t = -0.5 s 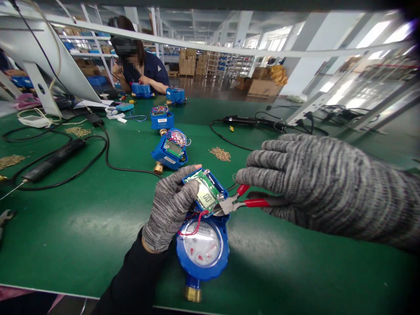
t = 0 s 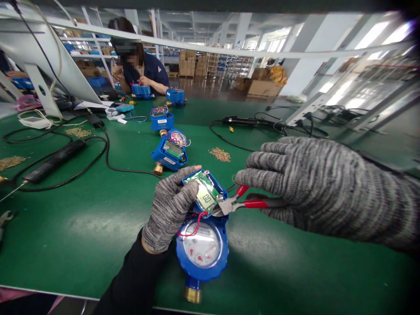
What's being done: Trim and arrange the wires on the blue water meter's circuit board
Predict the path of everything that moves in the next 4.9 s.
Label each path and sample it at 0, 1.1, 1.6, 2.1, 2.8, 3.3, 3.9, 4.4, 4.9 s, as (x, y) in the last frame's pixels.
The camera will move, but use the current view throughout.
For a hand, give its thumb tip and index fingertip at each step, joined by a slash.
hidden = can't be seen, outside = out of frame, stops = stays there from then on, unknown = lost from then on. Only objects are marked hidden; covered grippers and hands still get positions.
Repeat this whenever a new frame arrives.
red-handled cutting pliers: (243, 201) hidden hidden (357, 218) stops
wired LCD circuit board in blue holder: (205, 192) (201, 188) (187, 172) (183, 169) (183, 171) (185, 172) (188, 174) (180, 171) (178, 169)
left hand: (201, 182)/(201, 169) (194, 178)/(196, 166) (178, 169)/(181, 169) (182, 168)/(179, 155) (190, 176)/(194, 168) (195, 179)/(196, 169) (197, 181)/(199, 168) (190, 175)/(192, 170) (195, 178)/(193, 169)

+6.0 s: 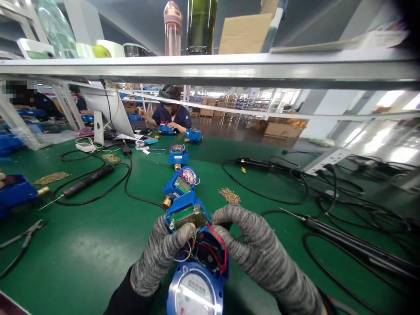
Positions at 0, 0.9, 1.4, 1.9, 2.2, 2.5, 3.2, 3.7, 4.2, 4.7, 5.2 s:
left hand: (194, 226)/(198, 212) (192, 231)/(202, 214) (194, 228)/(198, 216) (190, 221)/(191, 214) (195, 218)/(196, 213) (195, 223)/(196, 215) (194, 223)/(194, 214) (199, 226)/(199, 218) (199, 225)/(199, 222) stops
right hand: (218, 225)/(214, 226) (212, 225)/(213, 226) (219, 228)/(217, 234) (212, 239)/(209, 228) (189, 249)/(185, 240) (196, 252)/(191, 239) (216, 224)/(208, 218) (218, 189)/(259, 149) (221, 175)/(270, 140) (225, 178)/(272, 143) (221, 179)/(266, 143)

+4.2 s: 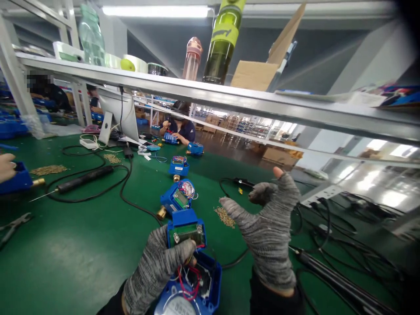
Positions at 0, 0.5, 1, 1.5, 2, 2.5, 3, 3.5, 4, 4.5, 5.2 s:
left hand: (196, 241)/(195, 238) (194, 243)/(194, 239) (194, 242)/(192, 238) (192, 235)/(191, 225) (187, 238)/(191, 238) (190, 237)/(192, 234) (192, 238)/(190, 239) (191, 237)/(191, 239) (189, 236)/(188, 242) (196, 242)/(191, 231) (189, 239)/(194, 231)
right hand: (223, 194)/(272, 169) (227, 198)/(274, 172) (223, 198)/(268, 171) (206, 246)/(202, 225) (213, 243)/(206, 225) (215, 247)/(210, 239) (210, 242)/(206, 242) (204, 240)/(205, 242) (209, 243)/(204, 239) (207, 239)/(204, 240) (204, 243)/(206, 247)

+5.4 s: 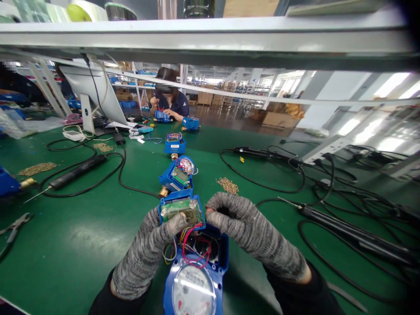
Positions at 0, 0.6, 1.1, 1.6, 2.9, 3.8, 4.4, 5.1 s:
wired LCD circuit board in blue holder: (182, 213) (181, 213) (184, 213) (173, 205) (183, 211) (185, 213) (187, 218) (185, 215)
left hand: (187, 216)/(193, 202) (178, 213)/(194, 212) (181, 210)/(193, 206) (179, 210)/(181, 203) (192, 220)/(192, 205) (185, 219)/(190, 202) (185, 221)/(193, 201) (184, 216)/(191, 208)
right hand: (209, 215)/(210, 217) (204, 209)/(205, 213) (200, 211)/(198, 209) (190, 254)/(187, 234) (217, 221)/(213, 223) (213, 222)/(214, 226) (213, 232)/(212, 230) (214, 231)/(215, 227)

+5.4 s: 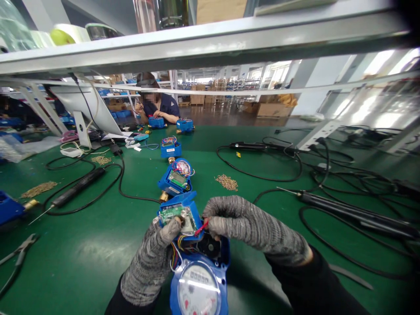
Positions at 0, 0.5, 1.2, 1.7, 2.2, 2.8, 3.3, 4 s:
wired LCD circuit board in blue holder: (180, 216) (179, 216) (179, 216) (178, 216) (180, 217) (180, 219) (180, 217) (169, 212)
left hand: (178, 218)/(184, 212) (178, 217)/(183, 211) (177, 218)/(178, 214) (174, 219)/(177, 212) (180, 221)/(185, 209) (178, 219)/(185, 215) (178, 219)/(185, 213) (182, 219)/(180, 205)
right hand: (208, 225)/(210, 228) (212, 227)/(216, 239) (218, 224)/(219, 221) (214, 227)/(210, 221) (211, 221)/(212, 227) (199, 222)/(202, 225) (197, 217)/(201, 221) (205, 253)/(199, 225)

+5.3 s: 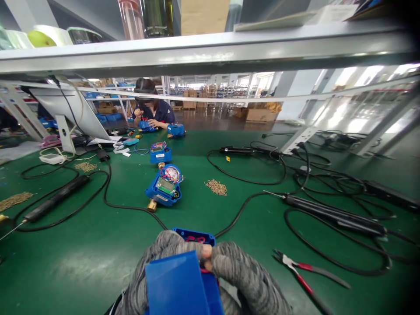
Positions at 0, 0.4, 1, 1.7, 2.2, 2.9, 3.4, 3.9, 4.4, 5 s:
wired LCD circuit board in blue holder: (180, 284) (195, 253) (197, 232) (195, 225) (198, 223) (205, 219) (203, 222) (201, 220) (202, 220) (196, 218)
right hand: (216, 282)/(214, 263) (222, 269)/(219, 243) (216, 241)/(204, 231) (203, 233)/(198, 231) (210, 233)/(198, 220) (217, 228)/(206, 220) (218, 228)/(208, 227) (208, 231)/(207, 232) (208, 232)/(206, 232) (203, 233)/(204, 233)

